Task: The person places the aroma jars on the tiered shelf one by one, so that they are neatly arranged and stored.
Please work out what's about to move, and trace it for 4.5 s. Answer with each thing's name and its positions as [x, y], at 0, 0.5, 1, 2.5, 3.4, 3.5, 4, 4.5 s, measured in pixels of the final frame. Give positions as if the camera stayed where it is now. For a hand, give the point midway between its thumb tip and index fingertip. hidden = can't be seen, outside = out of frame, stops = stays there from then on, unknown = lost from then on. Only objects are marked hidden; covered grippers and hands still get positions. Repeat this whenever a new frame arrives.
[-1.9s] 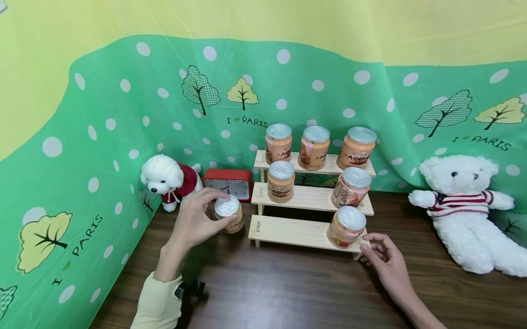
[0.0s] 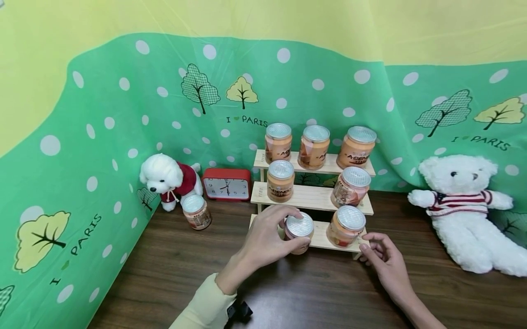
orange aroma jar with silver lid: [299, 233] [307, 229] [310, 223] stops
left hand: [314, 231] [321, 226] [325, 220] [309, 221] [261, 212] [256, 211] [230, 202] [214, 201]

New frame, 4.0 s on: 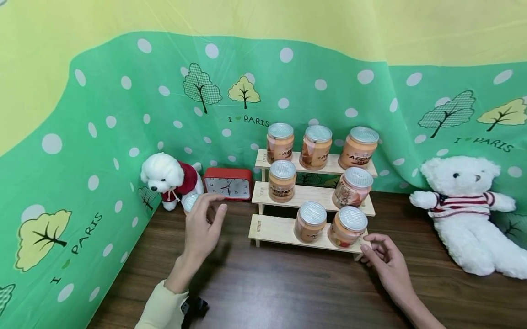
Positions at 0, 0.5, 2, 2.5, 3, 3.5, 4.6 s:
brown-labeled aroma jar with silver lid: [197, 212] [197, 212] [200, 211] [214, 210] [232, 216] [252, 221] [271, 219]
left hand: [231, 202] [215, 200] [211, 202] [227, 201] [246, 208] [268, 216] [278, 210]

